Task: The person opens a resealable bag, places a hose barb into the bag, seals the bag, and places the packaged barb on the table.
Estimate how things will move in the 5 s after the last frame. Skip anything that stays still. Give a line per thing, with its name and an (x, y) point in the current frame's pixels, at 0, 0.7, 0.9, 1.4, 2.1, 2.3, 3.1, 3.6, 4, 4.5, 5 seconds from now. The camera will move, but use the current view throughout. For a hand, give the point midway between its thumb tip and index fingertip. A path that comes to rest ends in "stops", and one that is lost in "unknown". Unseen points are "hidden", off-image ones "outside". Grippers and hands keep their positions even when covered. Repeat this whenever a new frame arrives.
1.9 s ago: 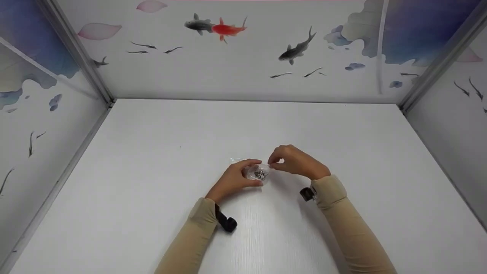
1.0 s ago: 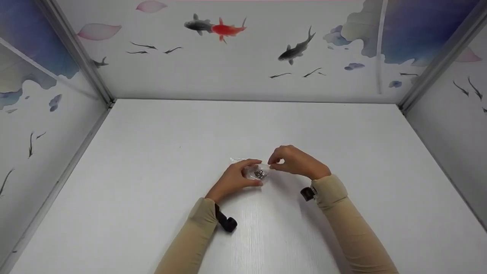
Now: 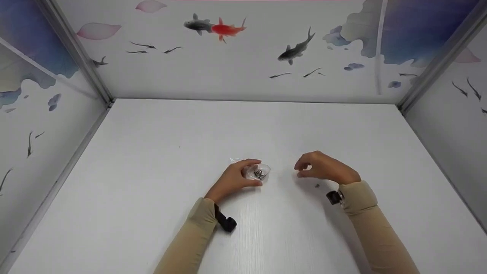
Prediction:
small metal hose barb: (317, 186) (317, 186) (316, 186) (316, 186) (313, 185) (311, 183) (298, 175) (287, 171) (278, 170) (271, 169) (267, 168)
right hand: (300, 175) (317, 186) (319, 188) (320, 187) (317, 184) (315, 183) (302, 176) (291, 173) (283, 172) (274, 170) (270, 170)

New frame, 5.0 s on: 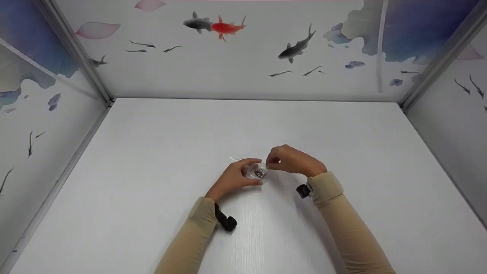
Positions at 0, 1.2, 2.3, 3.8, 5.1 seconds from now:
clear resealable plastic bag: (256, 170) (257, 171) (257, 172) (261, 174) (268, 173)
left hand: (265, 172) (265, 172) (263, 164) (259, 156) (258, 153)
right hand: (271, 169) (269, 169) (267, 186) (284, 160) (290, 154)

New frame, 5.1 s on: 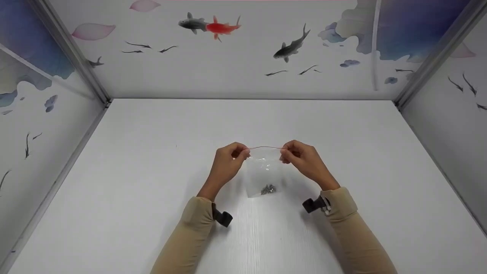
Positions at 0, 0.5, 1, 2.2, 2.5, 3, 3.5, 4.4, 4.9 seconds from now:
left hand: (253, 152) (258, 152) (258, 153) (263, 156) (263, 155) (265, 155) (265, 156) (258, 154) (256, 147)
right hand: (285, 153) (282, 154) (281, 155) (276, 159) (275, 159) (270, 158) (273, 159) (281, 158) (280, 151)

